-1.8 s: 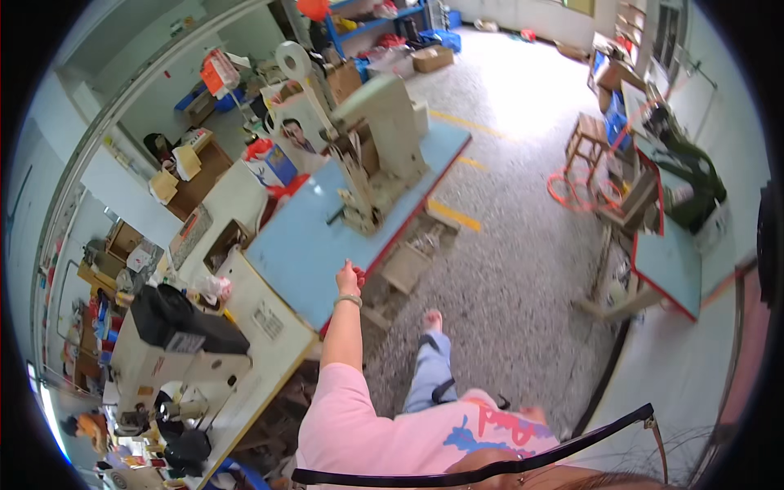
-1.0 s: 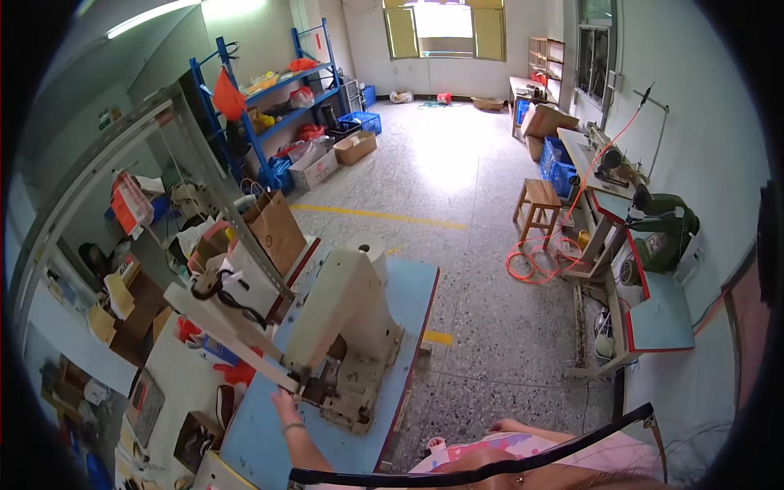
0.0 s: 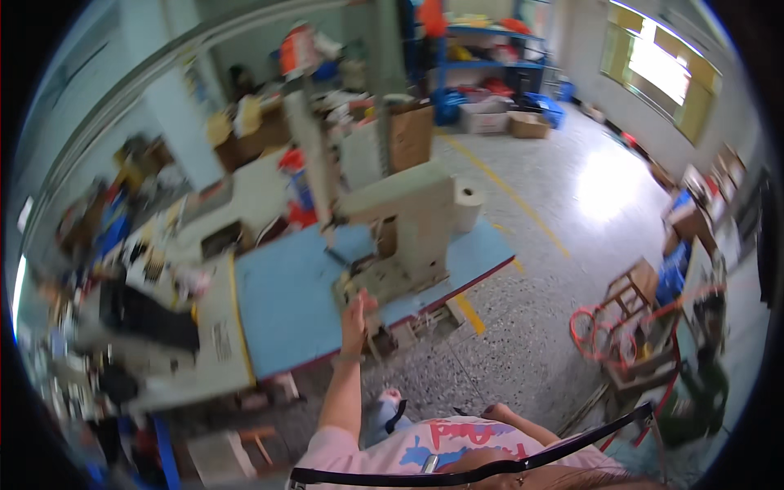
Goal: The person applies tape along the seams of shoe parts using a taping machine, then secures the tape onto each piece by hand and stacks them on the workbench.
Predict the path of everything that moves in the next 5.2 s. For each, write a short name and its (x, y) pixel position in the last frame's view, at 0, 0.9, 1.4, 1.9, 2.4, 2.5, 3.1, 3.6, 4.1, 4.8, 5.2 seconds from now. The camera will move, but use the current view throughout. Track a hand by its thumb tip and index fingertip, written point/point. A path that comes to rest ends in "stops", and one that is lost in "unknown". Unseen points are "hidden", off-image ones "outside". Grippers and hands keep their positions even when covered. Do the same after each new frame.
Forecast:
stack of black shoe parts: hidden (109, 381) (109, 381) (109, 381) (110, 384) (100, 400) outside outside (378, 384) (383, 352) (379, 352)
hinged roller post of the taping machine: (364, 300) (353, 285) stops
right hand: (479, 419)/(483, 420) (390, 434)/(396, 434) (248, 467)/(253, 465) (122, 416)/(115, 404) (122, 396)/(119, 391) (112, 407)/(106, 402) outside outside (435, 352)/(424, 345) (382, 306)/(378, 315) (379, 307)/(374, 313)

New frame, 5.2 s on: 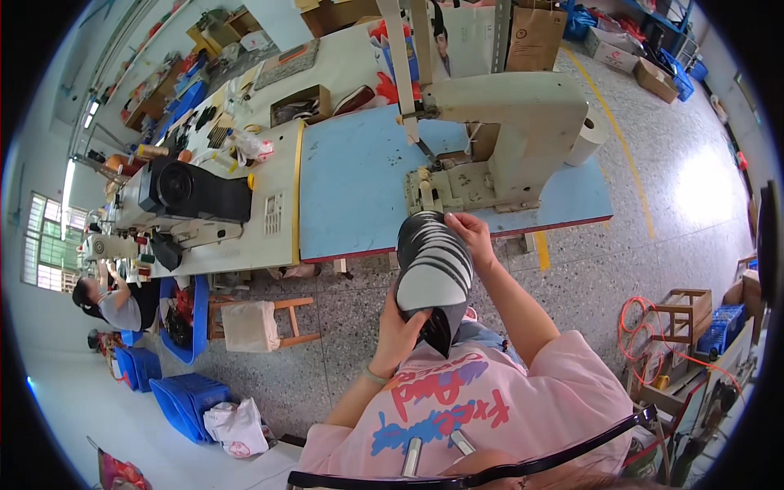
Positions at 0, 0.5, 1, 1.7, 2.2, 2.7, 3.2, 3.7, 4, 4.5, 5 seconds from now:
stack of black shoe parts: (434, 272) (433, 267) (433, 259) (435, 245) (434, 246) (433, 246) (430, 234) (414, 172) (410, 156) stops
hinged roller post of the taping machine: (426, 196) (426, 196) (426, 196) (426, 196) (426, 196) (426, 196) (424, 183) (415, 153) hidden hidden hidden
black machine lever: (424, 148) (424, 148) (424, 148) (424, 148) (424, 148) (424, 148) (424, 148) (423, 154) (423, 158) (422, 163) (412, 170)
left hand: (424, 312)/(405, 282) (412, 299)/(399, 270) (419, 295)/(398, 263) (424, 266)/(396, 239) (421, 261)/(412, 235) (396, 246)/(388, 229) (414, 140)/(413, 133) (409, 138)/(413, 133) (415, 127)/(419, 122) (423, 156)/(421, 154) (408, 168)/(407, 172)
right hand: (450, 216)/(442, 220) (456, 211)/(448, 218) (478, 228)/(463, 233) (458, 203)/(451, 215) (461, 232)/(461, 222) (449, 293)/(442, 260) (440, 274)/(442, 244) (429, 144)/(430, 139) (432, 144)/(434, 138) (443, 158)/(453, 140) (447, 135)/(445, 137)

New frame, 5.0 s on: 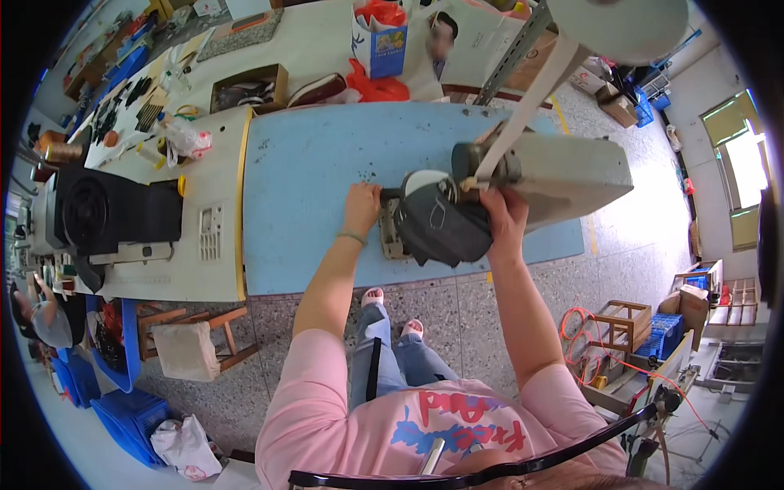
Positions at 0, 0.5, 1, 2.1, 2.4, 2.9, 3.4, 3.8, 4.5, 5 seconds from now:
stack of black shoe parts: (441, 223) (434, 227) (429, 228) (459, 247) stops
black shoe part: hidden hidden hidden hidden (446, 213) (436, 219) (434, 239) (438, 237) stops
black machine lever: (390, 194) (369, 196) stops
left hand: (381, 188)/(378, 191) (371, 205)/(362, 190) (354, 276)/(362, 269) (398, 283)/(397, 267) (433, 239)/(455, 221) (419, 248)/(433, 226) (412, 260)/(417, 249) (413, 243)/(414, 225) (422, 229)/(419, 211) (416, 225)/(413, 205)
right hand: (481, 187)/(472, 185) (476, 168)/(460, 159) (478, 166)/(463, 157) (480, 233)/(488, 214) (464, 242)/(471, 230) (460, 246)/(460, 235) (468, 251)/(461, 235) (471, 243)/(466, 225) (475, 232)/(464, 213) (466, 229)/(462, 207)

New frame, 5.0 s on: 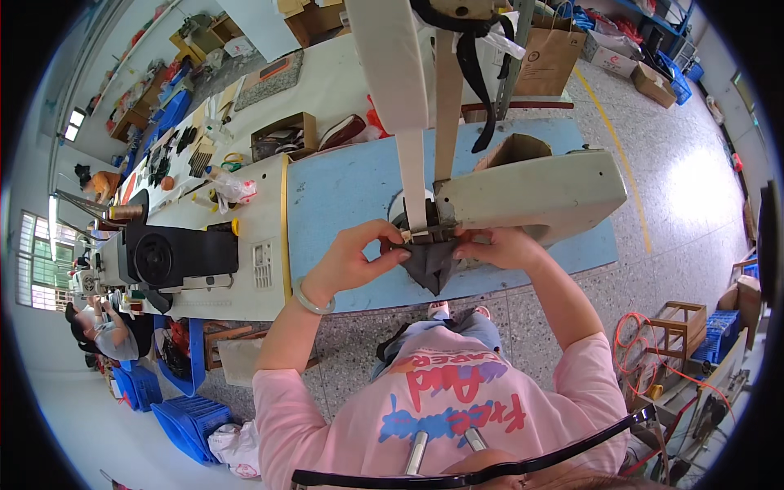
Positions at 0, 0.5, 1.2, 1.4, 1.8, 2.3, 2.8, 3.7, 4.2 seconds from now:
black shoe part: (430, 261) (425, 257) (427, 252) (429, 247) (426, 244) (427, 244) (400, 222) (426, 194) (426, 194)
left hand: (402, 259)/(398, 243) (405, 246)/(399, 239) (401, 270)/(394, 262) (403, 271)/(398, 266) (401, 264)/(398, 263) (401, 261)/(400, 260) (398, 226)/(401, 234) (422, 286)/(424, 269) (416, 282)/(415, 275)
right hand: (455, 257)/(453, 236) (462, 241)/(460, 219) (456, 268)/(447, 235) (466, 252)/(437, 227) (486, 199)/(450, 190) (489, 189)/(457, 180) (487, 173)/(463, 165) (454, 282)/(448, 270) (456, 281)/(455, 273)

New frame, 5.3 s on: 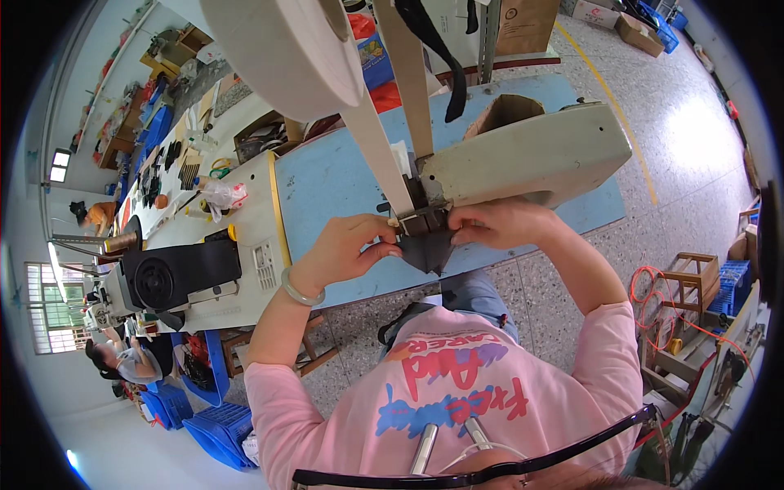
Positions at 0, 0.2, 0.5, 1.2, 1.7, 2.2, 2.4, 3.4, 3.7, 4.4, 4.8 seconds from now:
black shoe part: (426, 249) (430, 247) (429, 246) (421, 228) (421, 227) (379, 197) (366, 172) stops
left hand: (395, 254)/(389, 239) (401, 263)/(395, 250) (401, 266)/(396, 248) (393, 255)/(395, 247) (395, 249)/(399, 241) (372, 204)/(389, 201) (378, 225)/(365, 198) (394, 232)/(409, 231) (402, 243)/(413, 238) (411, 267)/(414, 258) (406, 261)/(409, 252)
right hand: (459, 245)/(458, 231) (459, 252)/(458, 237) (458, 260)/(455, 241) (462, 197)/(447, 195) (492, 150)/(465, 153) (478, 144)/(446, 147) (476, 184)/(467, 169) (459, 255)/(460, 241) (457, 249)/(458, 239) (454, 270)/(450, 260) (465, 253)/(455, 251)

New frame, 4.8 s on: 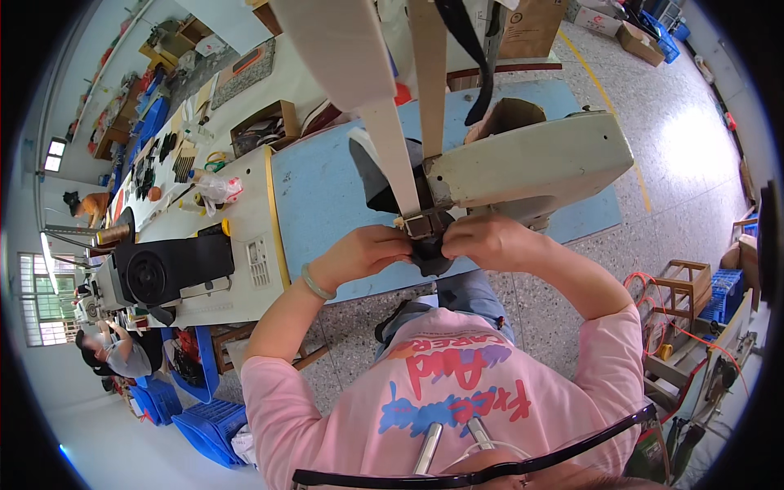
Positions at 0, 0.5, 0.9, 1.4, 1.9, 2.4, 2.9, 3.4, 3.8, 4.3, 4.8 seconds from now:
black shoe part: (428, 251) (431, 250) (430, 253) (427, 241) (426, 239) (425, 236) (428, 234) (387, 206) (386, 186) stops
left hand: (404, 262)/(407, 252) (397, 260)/(396, 245) (401, 266)/(402, 254) (392, 256)/(396, 242) (391, 244)/(377, 240) (386, 245)/(383, 238) (392, 253)/(399, 246) (381, 206)/(386, 216) (378, 219)/(370, 199) (426, 270)/(425, 263) (420, 269)/(422, 258)
right hand: (464, 255)/(454, 252) (462, 248)/(460, 232) (462, 266)/(450, 255) (454, 233)/(447, 217) (459, 231)/(447, 215) (467, 183)/(453, 172) (475, 156)/(463, 148) (469, 152)/(458, 143) (478, 195)/(481, 175) (452, 268)/(448, 260) (460, 253)/(453, 246)

